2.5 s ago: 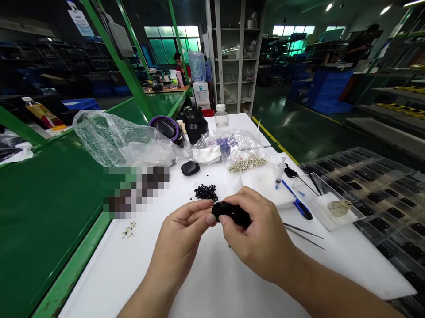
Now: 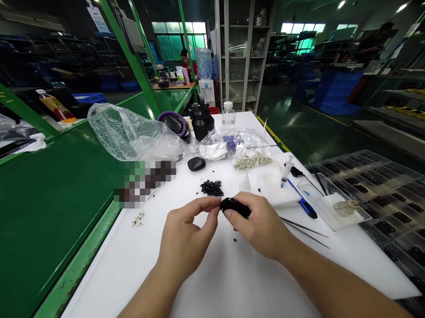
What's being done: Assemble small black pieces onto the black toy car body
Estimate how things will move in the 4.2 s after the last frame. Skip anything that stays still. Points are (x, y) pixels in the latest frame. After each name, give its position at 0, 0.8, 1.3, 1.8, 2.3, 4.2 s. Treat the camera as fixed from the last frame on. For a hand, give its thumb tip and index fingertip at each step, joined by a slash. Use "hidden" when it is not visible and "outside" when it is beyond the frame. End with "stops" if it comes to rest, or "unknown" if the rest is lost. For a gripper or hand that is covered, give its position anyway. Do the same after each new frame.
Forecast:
left hand: (218, 207)/(221, 201) (221, 205)/(217, 201) (220, 205)/(216, 201) (224, 207)/(220, 197) (222, 216)/(218, 196) outside
right hand: (229, 210)/(234, 220) (227, 213)/(222, 211) (227, 211)/(223, 209) (226, 209)/(224, 204) (230, 200)/(228, 192) (218, 225)/(218, 228)

